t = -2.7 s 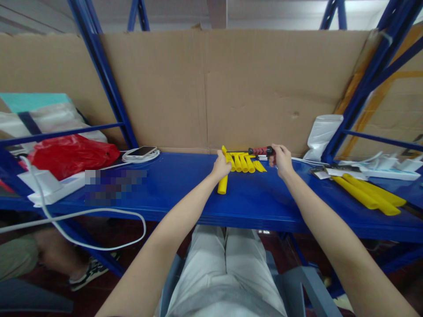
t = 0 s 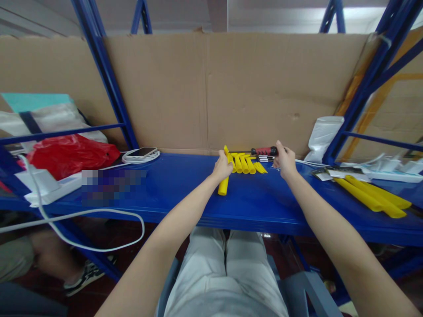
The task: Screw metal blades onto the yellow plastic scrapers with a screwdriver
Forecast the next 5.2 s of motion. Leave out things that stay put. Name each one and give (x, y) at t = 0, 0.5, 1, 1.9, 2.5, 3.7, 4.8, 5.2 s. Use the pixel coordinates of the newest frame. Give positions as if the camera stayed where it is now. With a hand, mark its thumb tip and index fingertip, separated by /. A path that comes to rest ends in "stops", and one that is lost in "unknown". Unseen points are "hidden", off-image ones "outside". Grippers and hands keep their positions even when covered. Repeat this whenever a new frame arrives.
red and black screwdriver: (260, 151) (261, 153) (261, 151) (260, 153) (255, 164) (243, 175) stops
left hand: (233, 164)/(228, 151) (232, 163)/(228, 151) (232, 163)/(228, 151) (232, 164)/(228, 151) (231, 162)/(229, 150) (242, 169)/(247, 157) (236, 161)/(232, 148) (239, 164)/(235, 152)
right hand: (275, 138)/(277, 149) (272, 142)/(274, 150) (273, 141)/(276, 148) (273, 144)/(274, 150) (262, 149)/(266, 158) (247, 159)/(251, 160) (260, 156)/(260, 157) (281, 167)/(280, 169)

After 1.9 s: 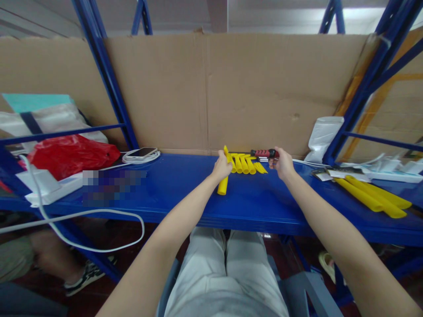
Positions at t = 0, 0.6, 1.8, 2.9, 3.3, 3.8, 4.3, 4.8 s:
red and black screwdriver: (260, 153) (254, 165) (243, 175) stops
yellow plastic scraper: (225, 174) (225, 174) (232, 177) (225, 174) (229, 176) (232, 173) (235, 173) (236, 174)
left hand: (232, 164)/(228, 151) (231, 163)/(229, 150) (242, 170)/(247, 158) (236, 161)/(232, 149) (239, 164)/(235, 152) (243, 160)/(242, 154) (248, 164)/(251, 161) (248, 166)/(253, 162)
right hand: (273, 144)/(274, 150) (262, 149)/(266, 158) (247, 159)/(250, 160) (260, 156)/(260, 157) (281, 167)/(280, 169) (266, 155)/(269, 158) (258, 151)/(247, 155) (256, 156)/(248, 156)

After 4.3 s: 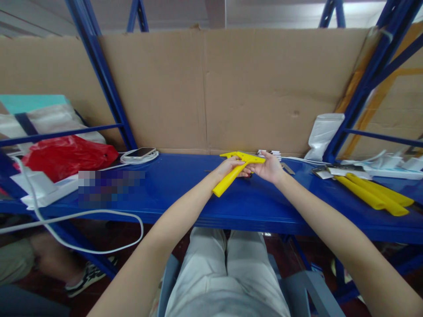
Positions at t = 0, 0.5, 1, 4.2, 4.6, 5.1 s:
left hand: (247, 163)/(251, 160) (247, 165)/(252, 161) (235, 157)/(229, 148) (233, 166)/(246, 160) (235, 167)/(248, 162) (237, 168)/(250, 155)
right hand: (257, 150)/(246, 154) (256, 155)/(247, 155) (280, 154)/(269, 153) (279, 162)/(280, 159) (258, 161)/(254, 151) (255, 160)/(247, 158)

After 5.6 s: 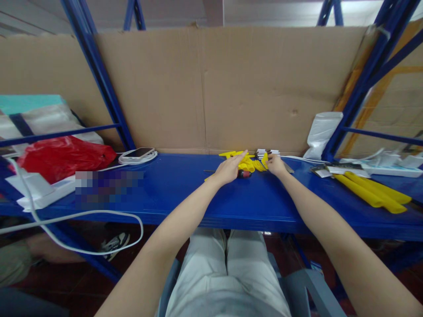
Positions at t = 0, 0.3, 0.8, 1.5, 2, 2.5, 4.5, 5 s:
yellow plastic scraper: (231, 168) (231, 168) (230, 168) (230, 168) (232, 168) (232, 167) (221, 159) (221, 159)
left hand: (235, 167)/(247, 151) (234, 167)/(247, 151) (235, 167)/(247, 151) (234, 167)/(248, 151) (235, 167)/(247, 158) (235, 166)/(247, 159) (208, 142)/(212, 139) (221, 168)/(228, 162)
right hand: (266, 161)/(265, 156) (262, 164)/(261, 165) (280, 162)/(286, 159) (282, 164)/(289, 163) (254, 154)/(251, 151) (244, 161)/(241, 157) (279, 154)/(278, 157) (341, 165)/(352, 167)

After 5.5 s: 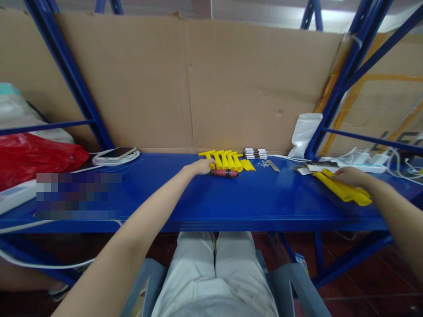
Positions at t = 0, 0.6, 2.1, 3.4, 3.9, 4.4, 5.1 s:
yellow plastic scraper: (330, 173) (307, 153) (202, 146) (193, 164) (197, 164) stops
black and white card sleeve: (321, 167) (289, 127) (214, 153) (223, 156) (275, 146) (274, 156) (275, 157)
left hand: (208, 170)/(215, 164) (210, 162)/(216, 156) (200, 141)/(209, 140) (195, 157)/(192, 152) (200, 157)/(198, 152) (202, 157)/(200, 152) (203, 157)/(202, 152)

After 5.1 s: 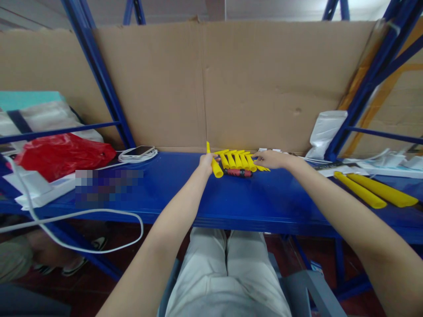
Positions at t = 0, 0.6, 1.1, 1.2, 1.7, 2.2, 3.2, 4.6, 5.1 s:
red and black screwdriver: (235, 173) (237, 169) (263, 149) stops
yellow plastic scraper: (214, 165) (215, 165) (219, 167) (219, 167) (220, 167) (219, 166) (219, 166) (221, 167) (224, 169)
left hand: (217, 156)/(216, 151) (218, 153)/(218, 150) (229, 158)/(228, 154) (229, 158)/(228, 154) (226, 159)/(228, 154) (225, 157)/(226, 152) (225, 157)/(226, 152) (228, 159)/(234, 153) (230, 160)/(230, 155)
right hand: (255, 163)/(250, 161) (245, 171)/(245, 171) (278, 136)/(275, 141) (280, 136)/(277, 141) (282, 138)/(278, 142) (283, 137)/(279, 142) (283, 137)/(280, 142) (277, 138)/(277, 141) (281, 137)/(280, 143)

